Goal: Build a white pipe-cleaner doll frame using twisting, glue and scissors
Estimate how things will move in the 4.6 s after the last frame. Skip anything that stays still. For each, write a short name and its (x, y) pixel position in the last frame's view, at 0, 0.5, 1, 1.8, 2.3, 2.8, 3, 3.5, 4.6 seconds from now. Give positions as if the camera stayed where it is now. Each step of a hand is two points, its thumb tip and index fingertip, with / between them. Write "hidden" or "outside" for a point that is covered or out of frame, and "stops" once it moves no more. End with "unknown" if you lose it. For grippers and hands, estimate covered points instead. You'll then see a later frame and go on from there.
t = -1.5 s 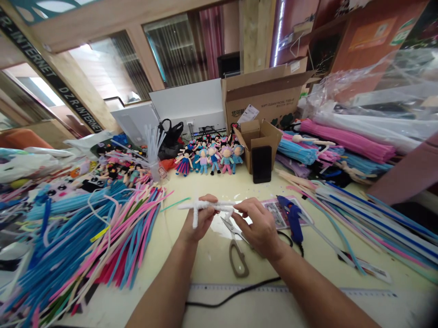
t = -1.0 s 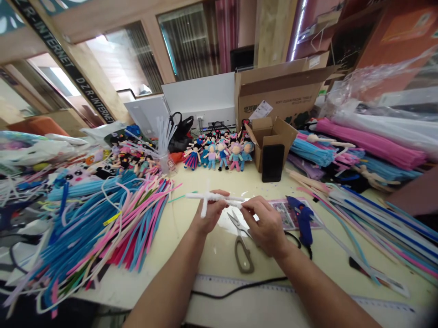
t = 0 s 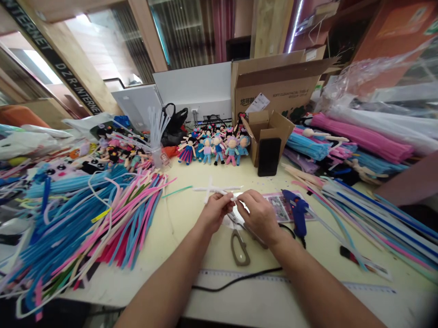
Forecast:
left hand: (234, 193)/(233, 200) (233, 193)/(232, 198) (234, 195)/(232, 202) (235, 193)/(232, 197) (232, 195)/(231, 196) (233, 198)/(233, 199) (233, 198)/(233, 198) (226, 190)/(232, 193) (222, 189)/(222, 194)
right hand: (240, 201)/(237, 205) (237, 200)/(238, 204) (236, 199)/(240, 205) (237, 198)/(241, 204) (235, 197)/(241, 205) (237, 199)/(242, 206) (237, 199)/(242, 204) (238, 197)/(243, 203) (231, 206)/(238, 212)

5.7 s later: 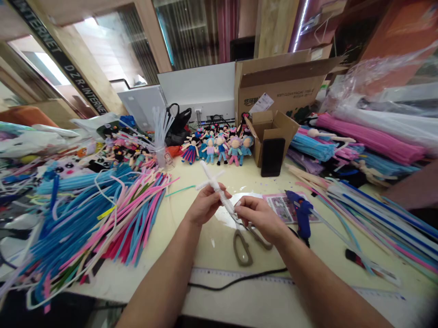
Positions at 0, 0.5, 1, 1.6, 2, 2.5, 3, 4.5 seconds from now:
white pipe-cleaner doll frame: (219, 190) (220, 189) (217, 191) (216, 192) (221, 188) (218, 188) (216, 189) (204, 182)
left hand: (221, 194)/(223, 189) (228, 196)/(231, 192) (235, 200)/(233, 201) (236, 202)/(233, 201) (236, 192)/(231, 204) (237, 195)/(235, 200) (238, 195)/(238, 200) (223, 185)/(223, 187)
right hand: (234, 209)/(239, 214) (237, 205)/(239, 210) (238, 201)/(242, 209) (238, 200)/(244, 206) (244, 200)/(243, 206) (240, 199)/(242, 205) (240, 196)/(245, 203) (247, 244)/(248, 229)

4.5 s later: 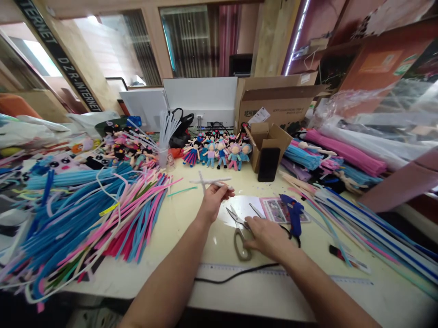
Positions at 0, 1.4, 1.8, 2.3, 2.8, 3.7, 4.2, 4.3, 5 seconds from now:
white pipe-cleaner doll frame: (211, 182) (221, 184) (221, 183) (223, 184) (224, 185) (212, 183) (215, 180) (215, 179) (211, 183)
large grey-handled scissors: (242, 229) (257, 227) (256, 225) (256, 226) stops
blue hot glue gun: (293, 208) (293, 208) (293, 208) (293, 208) (293, 208) (293, 208) (300, 206) (298, 202) (263, 194)
left hand: (229, 185)/(228, 187) (234, 194)/(231, 196) (235, 195)/(232, 196) (236, 196)/(233, 198) (237, 197)/(234, 199) (226, 186)/(223, 187) (230, 185)/(227, 184) (229, 184)/(227, 183) (225, 187)/(223, 185)
right hand: (248, 241)/(248, 228) (250, 234)/(250, 219) (249, 234)/(248, 220) (249, 235)/(248, 221) (248, 233)/(249, 224) (295, 225)/(306, 232) (294, 208)/(294, 213) (292, 205)/(290, 212) (258, 196)/(257, 202)

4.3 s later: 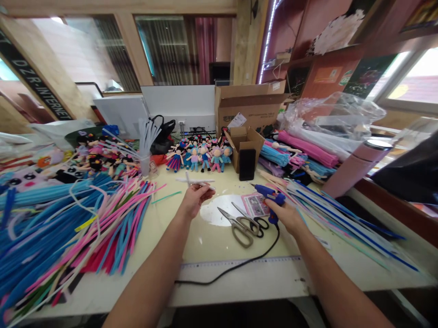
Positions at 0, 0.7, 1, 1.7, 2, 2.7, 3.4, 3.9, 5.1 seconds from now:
blue hot glue gun: (271, 196) (240, 190) stops
right hand: (266, 199)/(266, 205) (236, 194)/(236, 200) stops

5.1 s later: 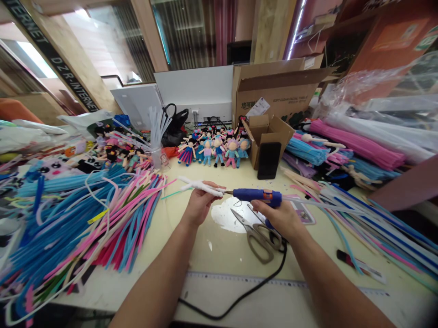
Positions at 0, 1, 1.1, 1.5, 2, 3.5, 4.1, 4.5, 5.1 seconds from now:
blue hot glue gun: (259, 197) (258, 196) (258, 196) (259, 196) (267, 195) (267, 201) stops
right hand: (252, 202)/(255, 207) (251, 199)/(251, 208) (251, 200)/(251, 207) (251, 200)/(251, 206) (260, 195)/(257, 200) (259, 201)/(257, 205) stops

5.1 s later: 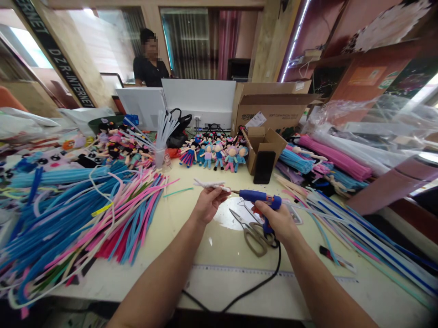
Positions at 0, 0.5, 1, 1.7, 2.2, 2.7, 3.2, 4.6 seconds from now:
white pipe-cleaner doll frame: (211, 185) (212, 185) (212, 185) (202, 180) (190, 178) (199, 183) (197, 178) (212, 187)
blue hot glue gun: (262, 199) (264, 198) (262, 200) (288, 212) stops
small black-handled scissors: (263, 226) (263, 226) (263, 226) (263, 226) (263, 226) (263, 226) (257, 225) (242, 200)
left hand: (223, 187)/(223, 185) (223, 188)/(224, 186) (223, 188)/(223, 185) (213, 180)/(213, 178) (199, 176)/(199, 176) (211, 184)/(211, 183) (208, 179)/(208, 177) (222, 191)/(220, 190)
right hand: (255, 201)/(253, 206) (256, 199)/(254, 204) (255, 205)/(255, 207) (281, 216)/(283, 214) (283, 241)/(284, 248) (260, 216)/(260, 217) (255, 221)/(253, 217) (239, 202)/(236, 204)

